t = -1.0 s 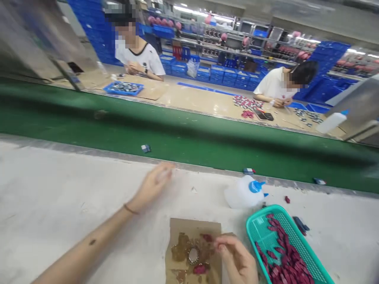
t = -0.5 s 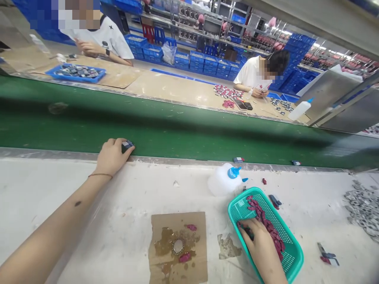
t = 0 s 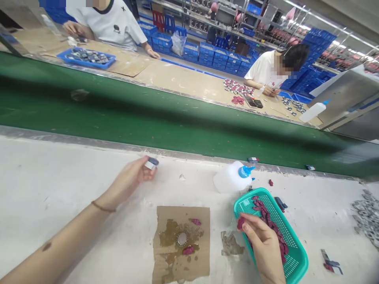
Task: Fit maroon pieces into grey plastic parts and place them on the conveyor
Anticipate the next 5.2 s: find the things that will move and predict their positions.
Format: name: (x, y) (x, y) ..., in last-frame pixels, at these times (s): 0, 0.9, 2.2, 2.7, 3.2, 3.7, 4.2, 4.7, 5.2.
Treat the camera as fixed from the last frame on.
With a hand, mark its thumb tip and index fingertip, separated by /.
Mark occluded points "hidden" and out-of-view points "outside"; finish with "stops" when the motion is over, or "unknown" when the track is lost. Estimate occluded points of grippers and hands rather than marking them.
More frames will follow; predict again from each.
grey and navy plastic part: (152, 163) (153, 206) (170, 218) (171, 224) (158, 197) (155, 140) (220, 150) stops
small maroon piece: (240, 224) (181, 234) (185, 223) (183, 226) (168, 196) (162, 140) (223, 149) stops
small maroon piece: hidden hidden hidden hidden hidden (253, 210) (199, 221) (181, 231) (181, 230)
left hand: (155, 154)/(155, 165) (172, 211)/(171, 206) (176, 226)/(184, 216) (176, 230)/(184, 218) (167, 201)/(168, 193) (167, 144)/(168, 138) (167, 146)/(170, 140) (166, 147)/(170, 143) (165, 146)/(167, 141)
right hand: (240, 222)/(237, 216) (182, 231)/(186, 245) (187, 221)/(185, 224) (187, 227)/(182, 228) (251, 228)/(248, 228) (251, 215)/(250, 208) (197, 223)/(195, 223) (185, 236)/(178, 237) (185, 237)/(178, 235)

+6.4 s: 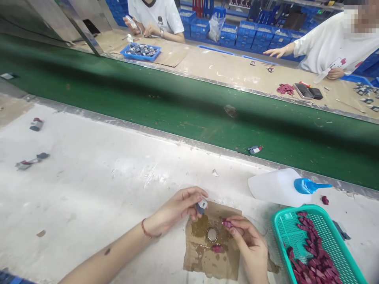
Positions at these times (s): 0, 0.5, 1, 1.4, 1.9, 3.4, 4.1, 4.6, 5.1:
grey and navy plastic part: (201, 206) (207, 223) (208, 229) (208, 231) (207, 235) (292, 156) stops
small maroon piece: (227, 225) (223, 230) (221, 232) (219, 233) (217, 236) (297, 154) stops
small maroon piece: hidden hidden hidden hidden hidden (245, 226) (225, 184) stops
left hand: (205, 196)/(205, 199) (211, 232)/(207, 221) (211, 239)/(207, 228) (212, 239)/(207, 230) (213, 243)/(210, 237) (202, 159)/(204, 150) (191, 160)/(201, 155) (193, 162)/(204, 156) (194, 163)/(204, 159)
right hand: (232, 227)/(230, 227) (228, 234)/(226, 235) (223, 236)/(221, 236) (221, 235)/(219, 238) (219, 239)/(214, 242) (249, 219)/(241, 224) (213, 179)/(211, 177) (210, 180)/(210, 181) (211, 181)/(212, 182)

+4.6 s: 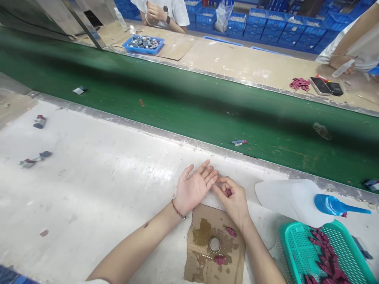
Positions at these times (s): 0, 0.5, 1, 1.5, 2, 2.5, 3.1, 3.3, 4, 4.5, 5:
small maroon piece: (229, 192) (228, 193) (229, 194) (231, 194) (230, 194) (231, 193) (230, 193) (230, 193) (230, 195) (229, 195) (238, 191)
right hand: (214, 186)/(214, 186) (215, 187)/(215, 188) (214, 188)/(213, 185) (215, 186)/(215, 187) (215, 186)/(216, 188) (218, 185)/(218, 189) (215, 187)/(215, 188) (215, 188)/(214, 188) (215, 189)/(212, 189) (214, 190)/(212, 190) (231, 183)/(224, 181)

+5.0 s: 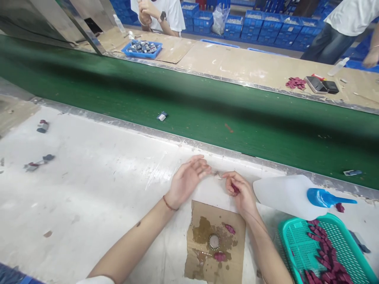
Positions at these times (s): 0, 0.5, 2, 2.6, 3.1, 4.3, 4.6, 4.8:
grey and navy plastic part: (162, 117) (172, 118) (203, 183) (201, 187) (206, 190) (217, 219) stops
small maroon piece: (235, 189) (234, 181) (218, 231) (215, 245) (215, 240) (231, 226) stops
left hand: (195, 160)/(201, 157) (180, 128)/(179, 121) (213, 189)/(213, 177) (210, 188)/(214, 184) (212, 193)/(220, 191) (223, 224)/(228, 219) stops
right hand: (229, 180)/(222, 179) (234, 177)/(232, 165) (223, 235)/(218, 234) (223, 255)/(213, 248) (225, 250)/(214, 245) (237, 229)/(234, 230) (235, 229)/(230, 229) (234, 230)/(229, 230)

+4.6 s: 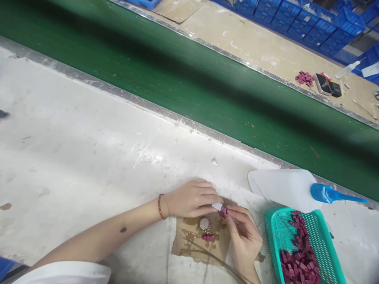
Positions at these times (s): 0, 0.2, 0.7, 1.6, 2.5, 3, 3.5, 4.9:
grey and navy plastic part: (217, 206) (217, 207) (218, 207) (226, 124) (346, 168) stops
small maroon piece: (223, 212) (223, 212) (224, 212) (219, 118) (338, 163) stops
small maroon piece: hidden hidden hidden hidden hidden (299, 222) (261, 228) (224, 155)
left hand: (219, 210)/(224, 206) (219, 211)/(223, 205) (219, 213)/(225, 204) (205, 138)/(208, 126) (214, 151)/(217, 135) (215, 151)/(219, 136) (217, 150)/(223, 142) (202, 131)/(211, 129)
right hand: (228, 215)/(224, 214) (228, 215)/(223, 216) (231, 215)/(224, 212) (249, 224)/(239, 222) (286, 227)/(282, 225) (293, 226)/(292, 217) (259, 224)/(253, 224) (214, 147)/(212, 150)

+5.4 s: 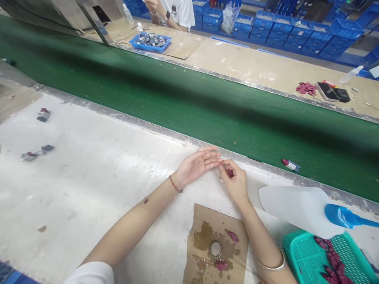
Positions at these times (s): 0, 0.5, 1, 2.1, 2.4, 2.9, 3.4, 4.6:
left hand: (208, 151)/(216, 148) (212, 155)/(218, 149) (213, 158)/(219, 152) (215, 169)/(225, 157) (213, 163)/(225, 157) (208, 154)/(222, 153) (206, 153)/(218, 150) (215, 169)/(223, 157)
right hand: (219, 166)/(219, 168) (220, 166)/(219, 168) (220, 166)/(220, 168) (223, 169)/(224, 172) (223, 170)/(226, 173) (223, 169)/(223, 172) (220, 166)/(220, 169) (223, 167)/(220, 167)

